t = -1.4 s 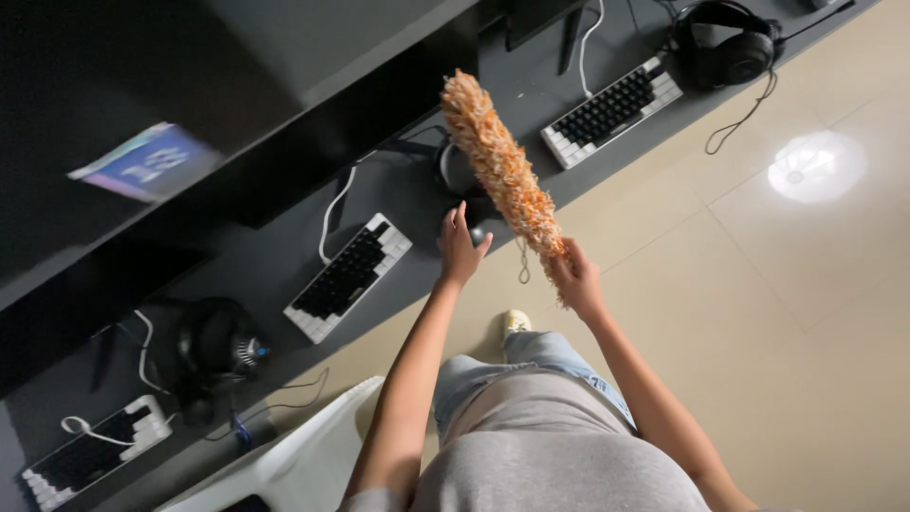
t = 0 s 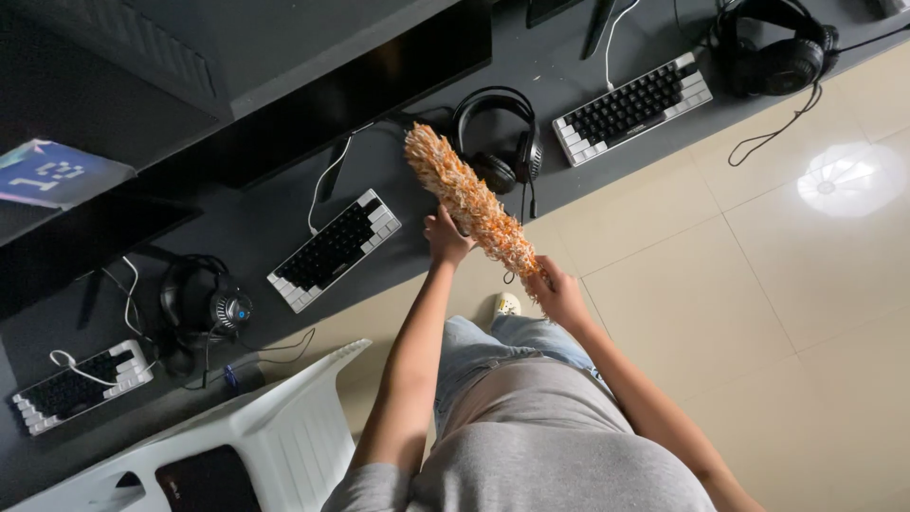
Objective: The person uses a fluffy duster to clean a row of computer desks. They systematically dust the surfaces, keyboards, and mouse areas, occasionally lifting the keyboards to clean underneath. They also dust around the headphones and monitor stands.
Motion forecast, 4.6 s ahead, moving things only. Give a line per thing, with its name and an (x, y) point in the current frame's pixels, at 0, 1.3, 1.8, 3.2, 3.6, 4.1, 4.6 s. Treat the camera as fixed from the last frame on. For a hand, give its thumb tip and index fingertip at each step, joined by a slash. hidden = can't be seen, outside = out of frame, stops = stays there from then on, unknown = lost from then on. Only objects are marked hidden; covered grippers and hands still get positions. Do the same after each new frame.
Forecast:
orange fluffy duster: (471, 201) (434, 167) (440, 174) (551, 137) (589, 148) (554, 172) (540, 152)
black computer mouse: (458, 222) (362, 249) (416, 248) hidden (423, 230) stops
black headset with blue logo: (498, 139) (498, 139) (498, 139) (498, 139) (504, 141) (461, 186) (416, 206)
left hand: (473, 236)/(444, 201) (374, 266)/(345, 246) (435, 261)/(403, 238) (452, 223)/(418, 199) (512, 199)/(497, 158) (469, 246)/(443, 220) (436, 267)/(407, 244)
right hand: (531, 274)/(529, 262) (469, 224)/(471, 217) (488, 237)/(490, 222) (617, 211)/(619, 193) (638, 224)/(641, 208) (599, 239)/(602, 226) (557, 234)/(560, 224)

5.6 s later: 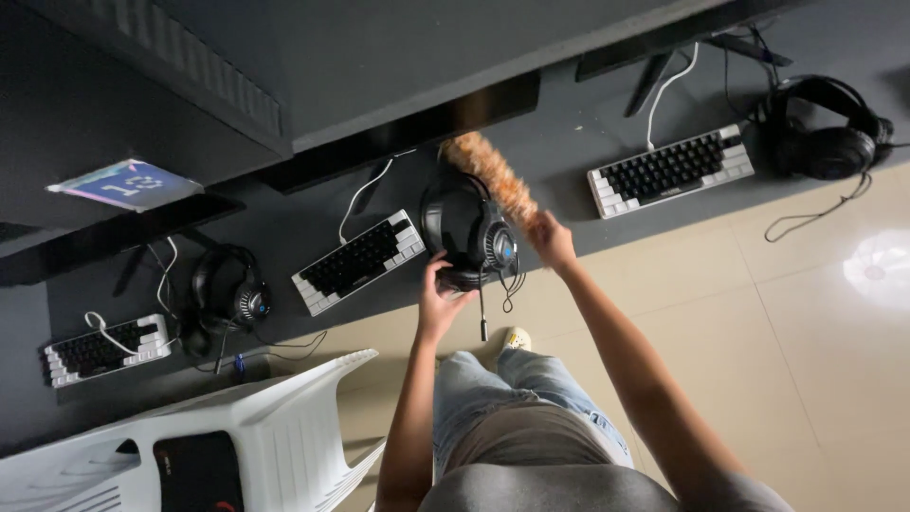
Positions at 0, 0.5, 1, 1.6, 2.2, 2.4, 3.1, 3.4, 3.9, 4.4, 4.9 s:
orange fluffy duster: (492, 178) (460, 162) (510, 155) (558, 185) (610, 260) (620, 289) (658, 243) (665, 214) (695, 211) (769, 189) (791, 178)
black headset with blue logo: (466, 235) (458, 230) (473, 223) (498, 220) (516, 209) (517, 204) stops
left hand: (476, 292)/(452, 264) (475, 287)/(448, 264) (488, 282)/(462, 256) (509, 276)/(486, 248) (525, 262)/(510, 231) (527, 260)/(515, 226) (574, 224)/(575, 193) (676, 247)/(689, 228) (650, 206)/(652, 184) (654, 210)/(646, 150) (667, 220)/(635, 174)
right hand: (538, 226)/(536, 214) (491, 193)/(492, 183) (526, 195)/(533, 184) (583, 261)/(585, 257) (631, 344)/(637, 332) (639, 375)/(649, 365) (636, 339)/(652, 332) (691, 299)/(699, 289) (751, 290)/(756, 276) (784, 276)/(777, 271) (802, 275)/(799, 265)

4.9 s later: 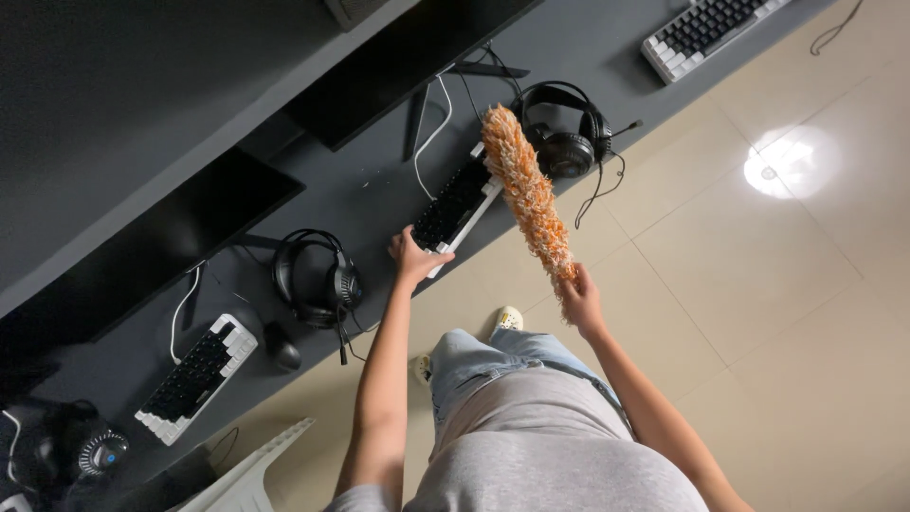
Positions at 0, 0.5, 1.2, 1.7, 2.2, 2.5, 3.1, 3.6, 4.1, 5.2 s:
orange fluffy duster: (529, 195) (455, 282) (399, 163) (367, 201) (379, 172) (468, 140) (491, 155) (510, 183) (510, 183) (734, 88)
black and white keyboard: (458, 203) (391, 180) (427, 206) (418, 202) (423, 210) (417, 216) (412, 217) (438, 213) (437, 215) (430, 223)
left hand: (451, 257)/(411, 223) (407, 248)/(374, 230) (423, 275)/(373, 250) (424, 272)/(371, 254) (427, 269)/(379, 252) (430, 269)/(380, 261) (422, 266)/(370, 254) (425, 266)/(388, 225) (420, 267)/(384, 223) (587, 170)/(589, 122)
right hand: (563, 280)/(561, 270) (515, 314)/(512, 300) (457, 229)/(460, 226) (426, 214)/(418, 202) (454, 207)/(458, 203) (491, 206)/(497, 204) (529, 228)/(529, 222) (549, 257)/(548, 252) (557, 259)/(556, 253) (725, 193)/(720, 182)

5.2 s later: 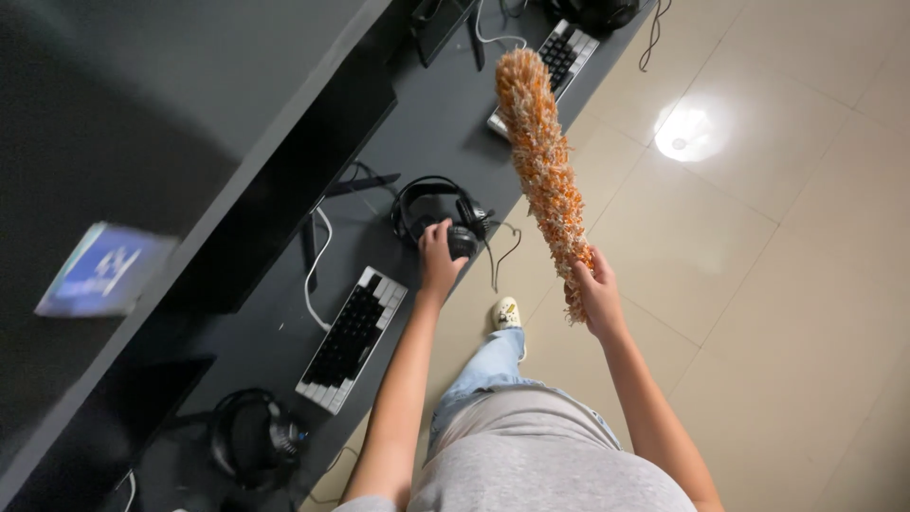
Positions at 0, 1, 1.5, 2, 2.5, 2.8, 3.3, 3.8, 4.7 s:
orange fluffy duster: (545, 171) (471, 136) (438, 208) (441, 211) (433, 265) (400, 228) (371, 237) (372, 208) (410, 201)
black headset with microphone: (439, 219) (453, 155) (461, 152) stops
black computer mouse: hidden hidden (422, 240) (422, 252) (375, 269) (371, 267) (373, 275) (389, 269) (411, 260)
left hand: (466, 258)/(449, 220) (475, 192)/(449, 163) (449, 243)/(400, 230) (446, 259)/(411, 256) (395, 268)/(376, 265) (393, 268)/(367, 264) (394, 273)/(374, 271) (404, 267)/(382, 266) (427, 256)/(394, 266)
right hand: (574, 261)/(569, 249) (541, 223)/(535, 210) (508, 252)/(506, 245) (508, 249)/(506, 246) (505, 265)/(502, 262) (474, 258)/(472, 251) (435, 254)/(430, 242) (401, 223)/(400, 213) (468, 243)/(471, 240)

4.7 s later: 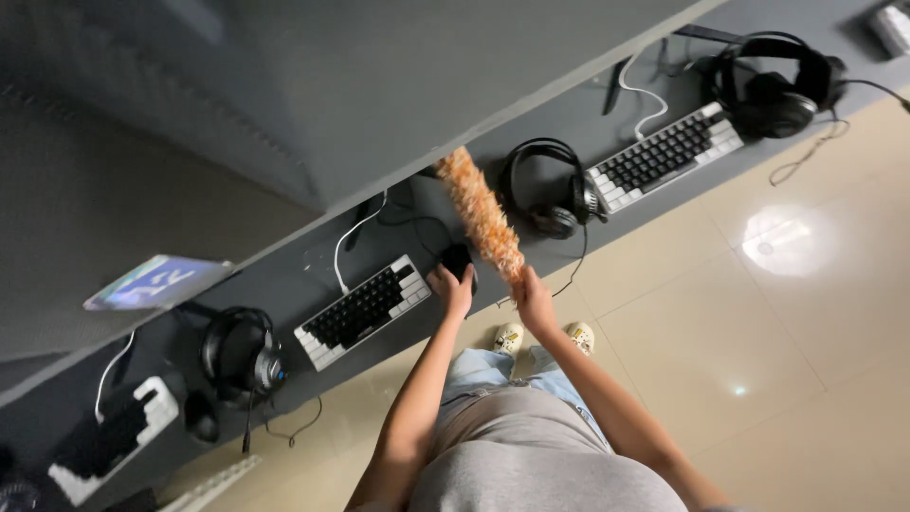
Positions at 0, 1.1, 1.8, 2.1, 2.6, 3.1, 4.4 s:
orange fluffy duster: (482, 213) (648, 180) (567, 178) (496, 165) (549, 139) (612, 116) (644, 139)
black headset with microphone: (549, 186) (553, 187) (484, 219) (483, 223) (480, 227) (502, 223) (513, 211)
left hand: (472, 266)/(437, 259) (562, 239)/(561, 205) (507, 273)/(492, 249) (510, 272)/(490, 252) (511, 272)/(490, 253) (530, 265)/(512, 245) (540, 244)/(532, 257)
right hand: (517, 279)/(521, 278) (661, 263)/(668, 260) (593, 255)/(598, 245) (541, 217)/(537, 210) (555, 176)/(558, 171) (596, 174)/(597, 172) (655, 213)/(655, 211)

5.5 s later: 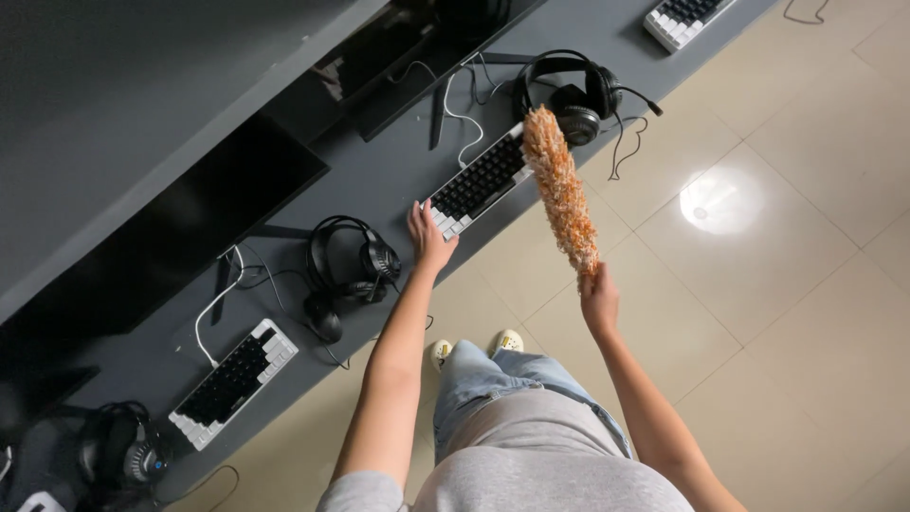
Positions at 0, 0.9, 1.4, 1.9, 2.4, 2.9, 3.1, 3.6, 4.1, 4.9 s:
orange fluffy duster: (560, 193) (572, 219) (478, 265) (413, 204) (373, 198) (451, 116) (453, 117) (511, 131) (558, 104) (687, 27)
black and white keyboard: (482, 181) (492, 185) (464, 176) (455, 180) (450, 167) (448, 177) (450, 180) (449, 196) (469, 189) (487, 175)
left hand: (457, 235)/(427, 198) (485, 244)/(445, 207) (449, 241)/(436, 213) (438, 249)/(426, 217) (432, 239)/(414, 207) (436, 238)/(416, 217) (439, 239)/(423, 216) (448, 253)/(407, 226) (447, 249)/(414, 203) (610, 135)/(587, 87)
right hand: (585, 272)/(592, 269) (595, 300)/(600, 293) (539, 303)/(538, 291) (490, 251)/(490, 242) (441, 220)/(434, 207) (487, 159)/(489, 156) (484, 172)/(487, 164) (535, 195)/(541, 189) (581, 190)/(582, 182) (724, 96)/(717, 95)

